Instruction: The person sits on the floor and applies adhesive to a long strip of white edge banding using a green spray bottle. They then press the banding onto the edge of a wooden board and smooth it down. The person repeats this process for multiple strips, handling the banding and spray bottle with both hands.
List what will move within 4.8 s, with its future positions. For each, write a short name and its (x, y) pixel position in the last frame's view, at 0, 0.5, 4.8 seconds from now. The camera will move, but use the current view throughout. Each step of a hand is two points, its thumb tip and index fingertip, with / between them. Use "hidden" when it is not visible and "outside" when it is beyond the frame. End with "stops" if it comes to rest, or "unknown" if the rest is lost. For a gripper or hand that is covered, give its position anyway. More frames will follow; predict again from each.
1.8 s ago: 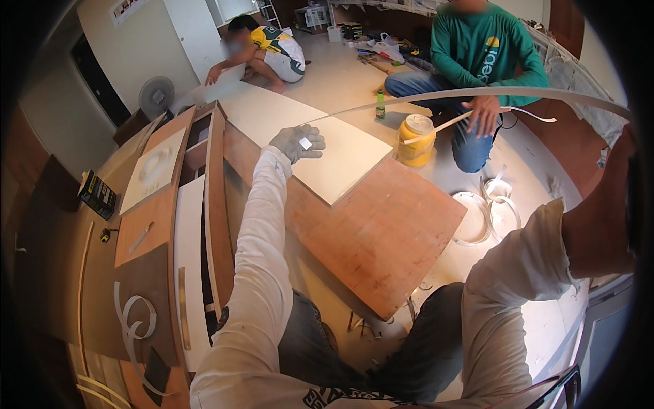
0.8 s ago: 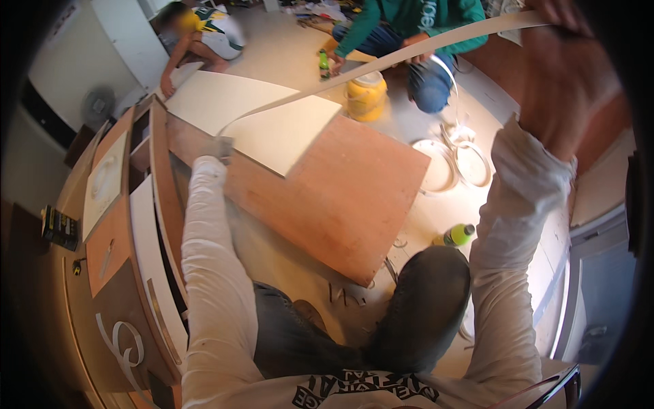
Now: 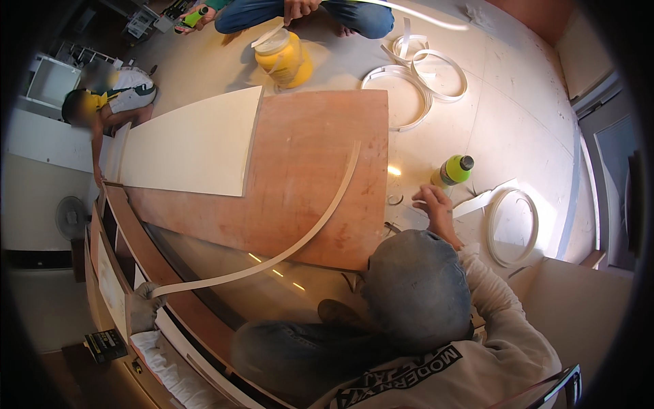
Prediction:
green plastic adhesive bottle: (453, 171) (455, 170) (339, 186)
right hand: (430, 187)/(423, 185) (464, 170)/(439, 174) (341, 207)/(334, 180)

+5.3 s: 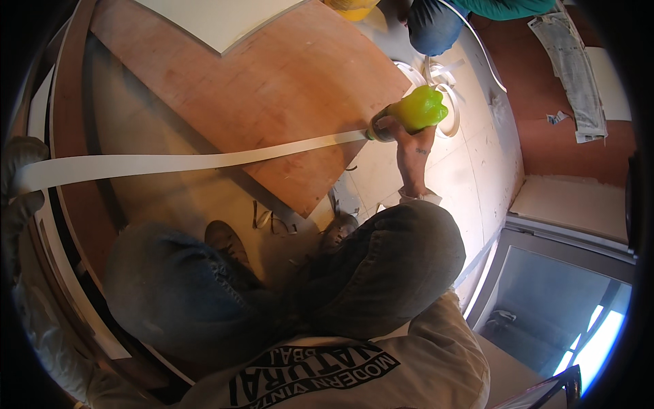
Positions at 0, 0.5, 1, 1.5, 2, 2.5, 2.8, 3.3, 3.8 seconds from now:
long white edge banding strip: hidden (246, 155) (227, 159) (232, 167) (250, 160) (294, 163) (289, 146) (288, 153) (290, 153)
green plastic adhesive bottle: (409, 113) (354, 120) (313, 119) (372, 112) (351, 121) (378, 122) (395, 131) (405, 118) (407, 113)
right hand: (389, 121)/(408, 103) (332, 136)/(340, 118) (294, 144)/(300, 118) (350, 127)/(364, 103) (327, 139)/(336, 122) (354, 138)/(366, 111) (373, 142)/(386, 121) (397, 116)/(414, 103) (383, 118)/(399, 106)

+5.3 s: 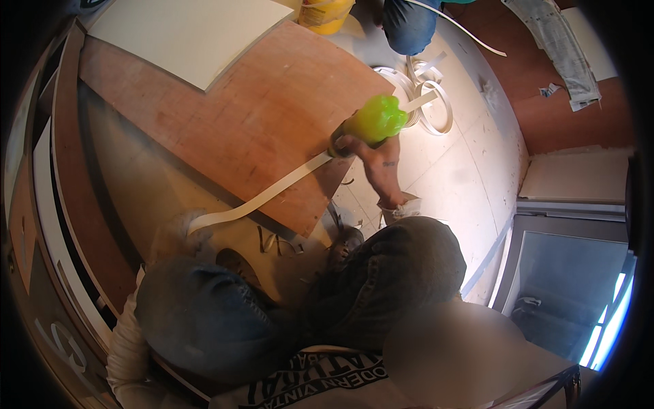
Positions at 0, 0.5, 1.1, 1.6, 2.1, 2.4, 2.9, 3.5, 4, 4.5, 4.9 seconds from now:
long white edge banding strip: (312, 165) (316, 162) (334, 152) (379, 127) (334, 153) (330, 159) (378, 129) (339, 153) (333, 155) (336, 152) (339, 151)
green plastic adhesive bottle: (369, 125) (390, 115) (368, 126) (342, 139) (377, 119) (360, 128) (329, 141) (270, 170) (262, 170) (263, 169) (282, 161)
left hand: (206, 233)/(203, 214) (224, 222)/(222, 205) (249, 211)/(243, 197) (267, 205)/(264, 192) (262, 208)/(255, 189) (258, 210)/(252, 189) (261, 210)/(260, 196) (236, 204)/(232, 195) (240, 214)/(241, 206) (248, 213)/(246, 205) (257, 213)/(249, 192)
right hand: (347, 139)/(364, 116) (371, 126)/(388, 104) (343, 146)/(358, 116) (321, 159)/(337, 129) (354, 132)/(367, 112) (338, 146)/(347, 125) (307, 166)/(318, 135) (260, 203)/(252, 171) (259, 205)/(244, 175) (261, 202)/(244, 174) (272, 196)/(263, 165)

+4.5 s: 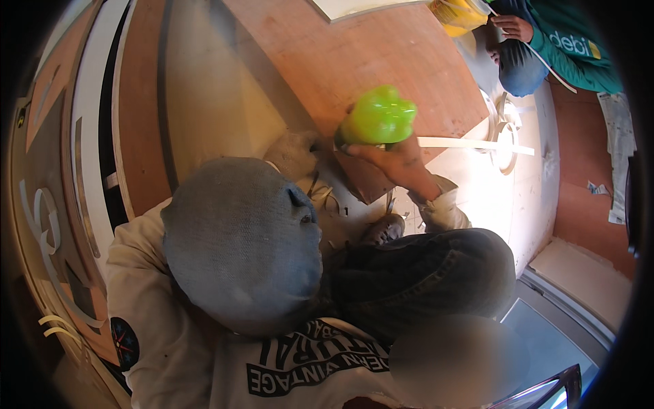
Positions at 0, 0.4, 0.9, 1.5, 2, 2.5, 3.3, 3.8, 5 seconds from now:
long white edge banding strip: (427, 142) (434, 142) (401, 145) (446, 145) (484, 146) (420, 142) (450, 143) (454, 145) (441, 149)
green plastic adhesive bottle: (375, 120) (396, 123) (455, 138) (426, 133) (456, 138) (472, 143) (467, 191) (474, 175) (462, 159)
left hand: (316, 155)/(316, 146) (330, 159)/(331, 134) (340, 155)/(337, 144) (336, 154)/(337, 141) (331, 154)/(333, 142) (333, 153)/(334, 141) (324, 152)/(325, 141) (330, 152)/(331, 142) (360, 175)/(375, 138)
right hand: (354, 149)/(355, 114) (369, 149)/(377, 116) (432, 148)/(445, 127) (399, 149)/(410, 124) (431, 147)/(448, 129) (446, 147)/(461, 131) (471, 196)/(467, 181) (485, 181)/(480, 163) (478, 168)/(471, 151)

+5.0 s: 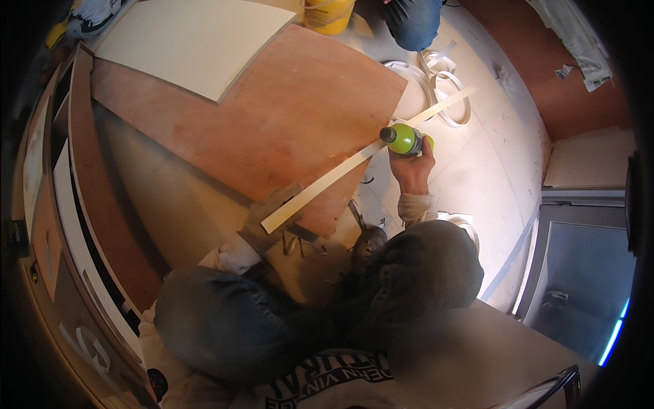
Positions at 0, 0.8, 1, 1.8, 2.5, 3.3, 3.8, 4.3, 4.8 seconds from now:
long white edge banding strip: (363, 154) (363, 149) (358, 152) (337, 158) (328, 163) (357, 148) (328, 121) (42, 119) (53, 174)
green plastic adhesive bottle: (406, 140) (421, 144) (435, 150) (388, 128) (348, 128) (424, 107) (446, 170) (441, 170) (436, 170)
left hand: (303, 220)/(296, 184) (281, 206)/(276, 184) (277, 207)/(273, 185) (265, 205)/(260, 187) (270, 207)/(265, 188) (265, 207)/(261, 187) (190, 120)/(201, 91) unknown
right hand: (426, 139)/(410, 127) (440, 147)/(426, 134) (453, 152)/(441, 140) (383, 131)/(391, 113) (349, 139)/(359, 119) (409, 123)/(417, 105) (448, 175)/(441, 164) (416, 164)/(407, 158) (428, 174)/(419, 166)

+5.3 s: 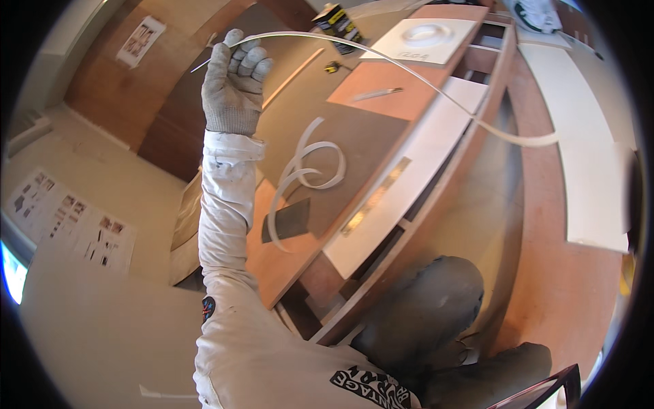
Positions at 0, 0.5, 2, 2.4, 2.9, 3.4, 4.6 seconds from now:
long white edge banding strip: (404, 67) (203, 95) (236, 165) (234, 170) hidden hidden hidden
left hand: (213, 51)/(237, 38) (116, 145)/(120, 140) (247, 196)/(241, 201) (244, 206)/(238, 206) (247, 175)/(234, 161) unknown
right hand: (555, 366)/(554, 358) (563, 315)/(560, 309) (556, 315)/(549, 311) (555, 318)/(548, 314) (540, 360)/(529, 354) outside outside

